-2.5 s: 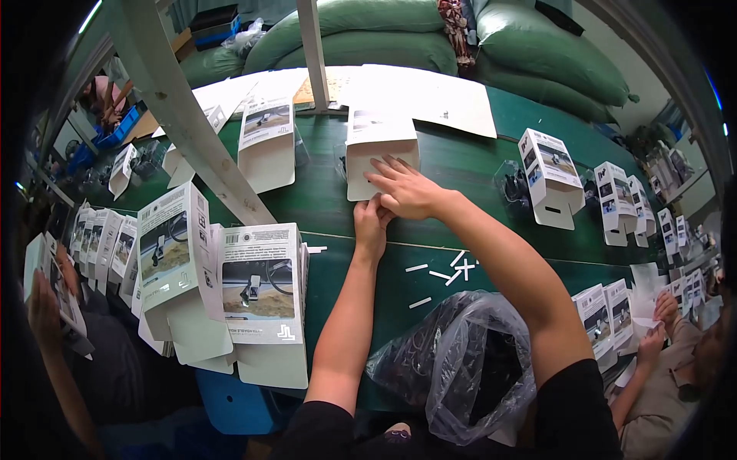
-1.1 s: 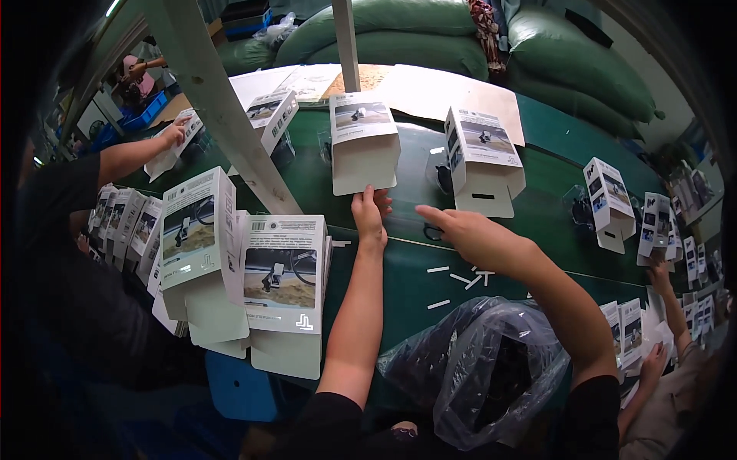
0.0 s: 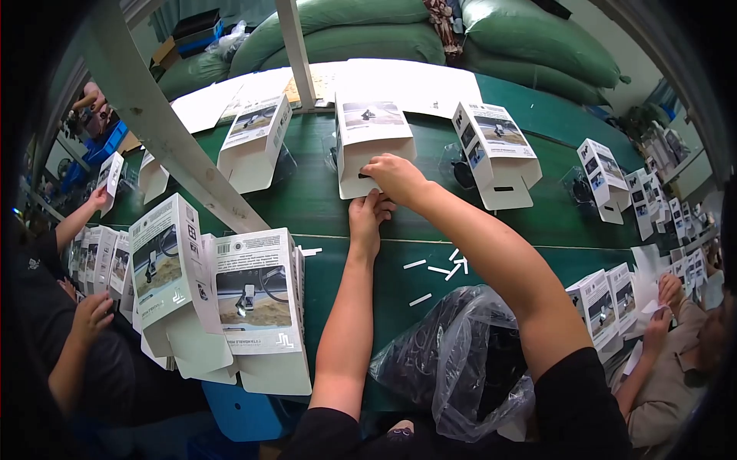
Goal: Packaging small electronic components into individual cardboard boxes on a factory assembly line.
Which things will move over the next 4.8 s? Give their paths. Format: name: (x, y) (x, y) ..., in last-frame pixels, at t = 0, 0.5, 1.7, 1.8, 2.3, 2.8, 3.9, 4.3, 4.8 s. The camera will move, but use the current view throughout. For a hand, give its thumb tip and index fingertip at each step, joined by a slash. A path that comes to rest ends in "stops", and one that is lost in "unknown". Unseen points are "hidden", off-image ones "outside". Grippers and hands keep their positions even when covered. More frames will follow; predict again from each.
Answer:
white printed cardboard box: (374, 144) (397, 143) (521, 137) stops
white printed cardboard box: (253, 140) (253, 140) (323, 151) (328, 150) (349, 145) (367, 149) (421, 128) stops
white printed cardboard box: hidden hidden (210, 149) (210, 149) (210, 149) (210, 149) (210, 149) (210, 149) (269, 134)
small black rubber band: (365, 175) (437, 178) (437, 178) (437, 178) (437, 178) (437, 178) (437, 178) (437, 178) hidden
small black rubber band: hidden hidden hidden (435, 239) (354, 170) (430, 160) stops
small black rubber band: hidden hidden hidden hidden hidden hidden (499, 291) (354, 190) (301, 167)
left hand: (374, 190)/(383, 189) (380, 189)/(391, 192) (338, 194)/(343, 190) (341, 194)/(347, 188) (364, 189)/(371, 187) (356, 189)/(375, 193) (296, 191)/(303, 187) (292, 188)/(299, 184) (308, 180)/(314, 174)
right hand: (381, 184)/(371, 173) (446, 234)/(421, 226) (507, 306)/(504, 306) (466, 239)/(460, 238) (371, 171)/(366, 169) (499, 316)/(498, 320) (513, 295)/(504, 288) (360, 181)/(353, 178) (302, 159)/(300, 160)

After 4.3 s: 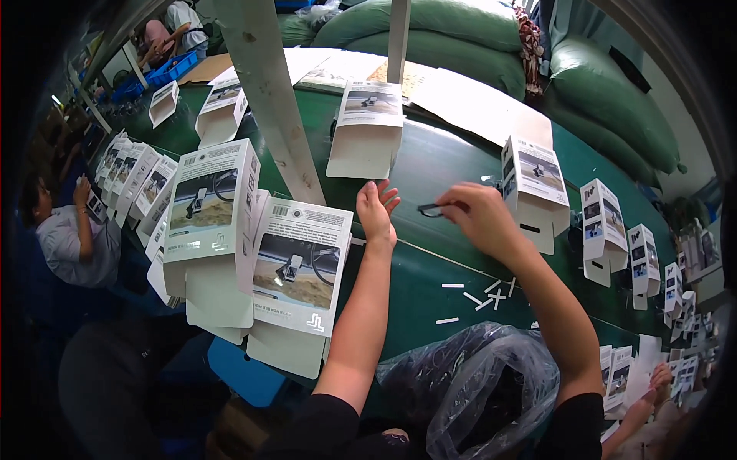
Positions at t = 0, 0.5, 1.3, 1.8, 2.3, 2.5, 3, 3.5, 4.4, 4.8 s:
white printed cardboard box: (366, 129) (380, 125) (415, 139) (434, 144) (584, 217) stops
white printed cardboard box: (221, 113) (221, 113) (221, 113) (221, 113) (221, 113) (221, 113) (221, 113) (221, 113) (221, 113) (392, 150)
small black rubber band: (431, 210) (377, 158) (394, 163) (413, 170) (575, 247) stops
small black rubber band: hidden hidden hidden hidden hidden hidden hidden hidden (543, 301) (528, 274)
left hand: (369, 183)/(376, 181) (390, 182)/(398, 178) (408, 185)/(414, 185) (424, 188)/(428, 190) (428, 199)/(430, 198) (388, 184)/(388, 179) (379, 199)/(378, 190) (391, 208)/(389, 198) (394, 214)/(387, 205) (398, 197)/(402, 193)
right hand: (450, 211)/(443, 205) (390, 157)/(387, 158) (410, 175)/(404, 170) (431, 181)/(427, 175) (478, 389)/(469, 377) (455, 373)/(451, 365) (446, 374)/(443, 368) (508, 379)/(505, 380) (554, 319)/(563, 302) (566, 308)/(561, 302)

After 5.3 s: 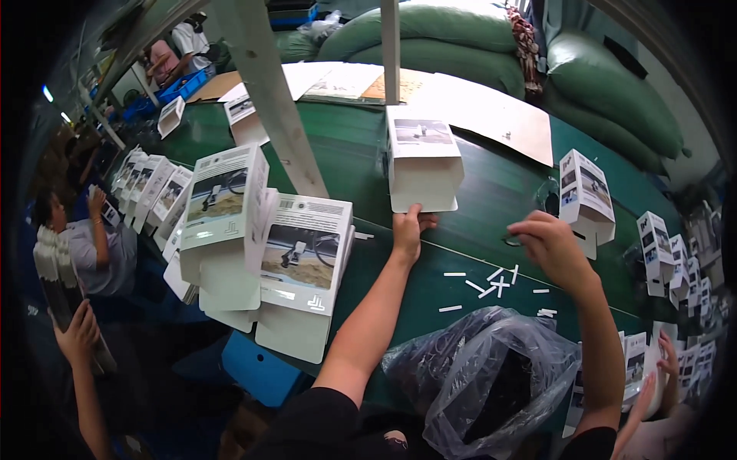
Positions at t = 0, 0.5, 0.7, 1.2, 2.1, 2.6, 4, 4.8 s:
white printed cardboard box: (423, 159) (449, 163) (460, 162) (639, 215) stops
white printed cardboard box: (245, 118) (245, 118) (245, 118) (245, 118) (245, 118) (245, 118) (245, 118) (427, 131)
small black rubber band: (512, 240) (448, 199) (458, 202) (503, 200) (503, 200) (503, 200) (503, 200) hidden
left hand: (419, 206)/(426, 202) (442, 211)/(450, 210) (452, 211)/(460, 210) (439, 199)/(444, 203) (434, 216)/(436, 213) (426, 217)/(428, 213) (447, 199)/(442, 194) (443, 190)/(446, 187)
right hand: (526, 237)/(518, 237) (457, 196)/(453, 197) (473, 206)/(467, 204) (498, 391)/(487, 378) (586, 304)/(585, 290) (569, 299)/(569, 287) (584, 308)/(578, 304) (569, 309)/(566, 305)

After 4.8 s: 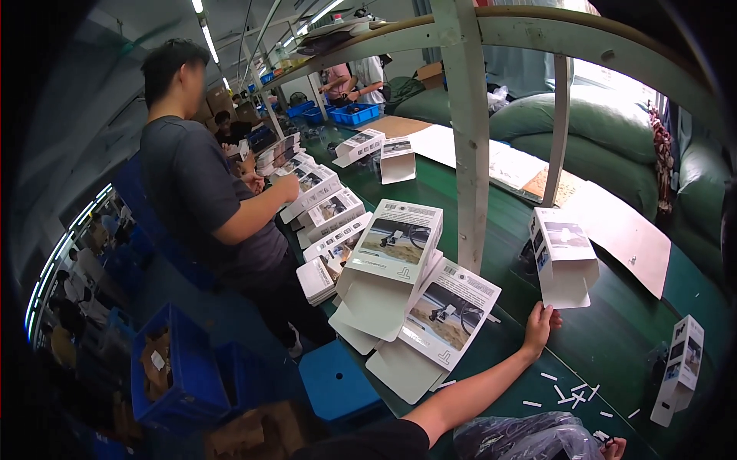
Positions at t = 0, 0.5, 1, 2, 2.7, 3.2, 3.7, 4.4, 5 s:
clear plastic bag of black parts: (530, 439) (530, 439) (530, 439) (530, 439) (530, 439) (530, 439) (530, 439) (530, 439) outside
white printed cardboard box: (563, 256) (575, 266) (576, 279) (616, 307) hidden hidden hidden hidden hidden
small black rubber band: (608, 445) (609, 444) (609, 421) (595, 327) (617, 352) stops
left hand: (552, 307)/(555, 306) (553, 308)/(554, 304) (555, 314)/(555, 307) (577, 339)/(578, 331) (576, 331)/(579, 328) (574, 331)/(578, 327) (569, 327)/(573, 323) (574, 352)/(583, 343) outside
right hand: (600, 448)/(600, 444) (609, 450)/(610, 446) (633, 440)/(636, 437) (600, 332)/(598, 330) outside outside (635, 423)/(638, 420) (626, 420)/(627, 416) outside

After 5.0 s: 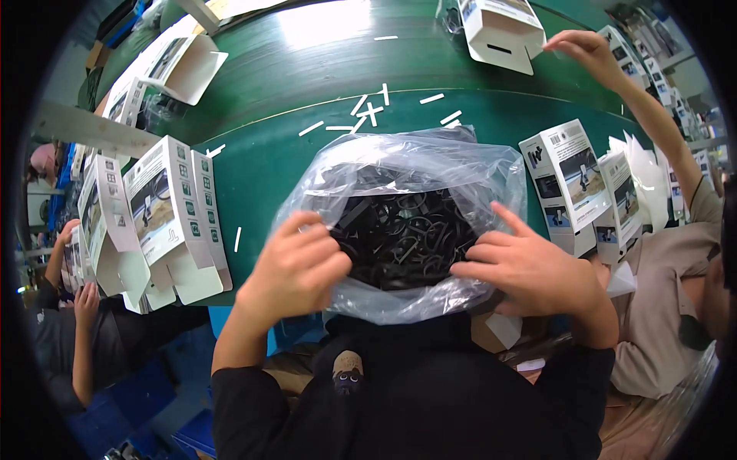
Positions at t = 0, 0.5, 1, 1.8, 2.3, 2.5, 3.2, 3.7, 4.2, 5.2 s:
clear plastic bag of black parts: (403, 228) (361, 181) (368, 185) (361, 204) stops
white printed cardboard box: (184, 67) (184, 67) (184, 67) (184, 67) (265, 29) (267, 31) (295, 18) outside stops
white printed cardboard box: (124, 101) (124, 101) (124, 101) (124, 101) (124, 101) (124, 101) (124, 101) (124, 101) (157, 72) (215, 48)
small black rubber band: hidden hidden hidden (366, 143) (390, 55) (336, 46) (300, 47) (268, 30) stops
left hand: (336, 262)/(334, 269) (269, 209)/(268, 218) (338, 168)/(340, 120) (308, 200)/(317, 138) (308, 59)/(316, 61) (296, 71)/(304, 69) (303, 68)/(315, 65) (245, 98)/(260, 94) (252, 95)/(259, 89) (283, 93)/(293, 89)
right hand: (496, 264)/(482, 259) (504, 252)/(495, 243) (395, 181)/(369, 154) (406, 172)/(384, 153) (419, 71)/(407, 62) (370, 49)/(360, 48) (334, 46)/(325, 48) (373, 195)/(358, 190) (372, 194)/(356, 191) (288, 68)/(287, 67)

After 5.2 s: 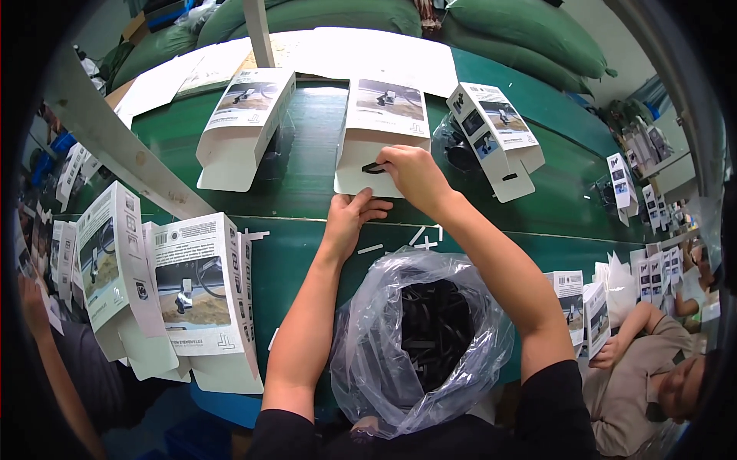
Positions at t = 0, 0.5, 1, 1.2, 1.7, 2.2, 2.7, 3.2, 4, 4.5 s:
white printed cardboard box: (385, 132) (419, 136) (487, 148) stops
white printed cardboard box: (246, 127) (246, 127) (246, 127) (246, 127) (343, 135) (370, 132) (371, 139) (377, 141) (454, 140) (473, 148)
small black rubber band: (374, 168) (394, 175) (481, 182) stops
small black rubber band: hidden hidden hidden hidden (469, 262) (359, 158) (372, 162) (386, 161) (482, 173) (482, 173)
left hand: (372, 192)/(378, 189) (389, 195)/(394, 191) (381, 202)/(377, 191) (369, 195)/(362, 182) (329, 181)/(326, 168) (353, 183)/(355, 175) (359, 187)/(361, 177) (364, 188)/(365, 179) (373, 195)/(369, 183) (344, 188)/(342, 179)
right hand: (387, 168)/(386, 165) (408, 188)/(403, 172) (469, 287)/(455, 284) (458, 295)/(453, 293) (463, 260)/(460, 254) (365, 158)/(364, 161) (379, 162)/(374, 167) (380, 163)/(379, 161) (457, 193)/(452, 178) (471, 285)/(462, 281)

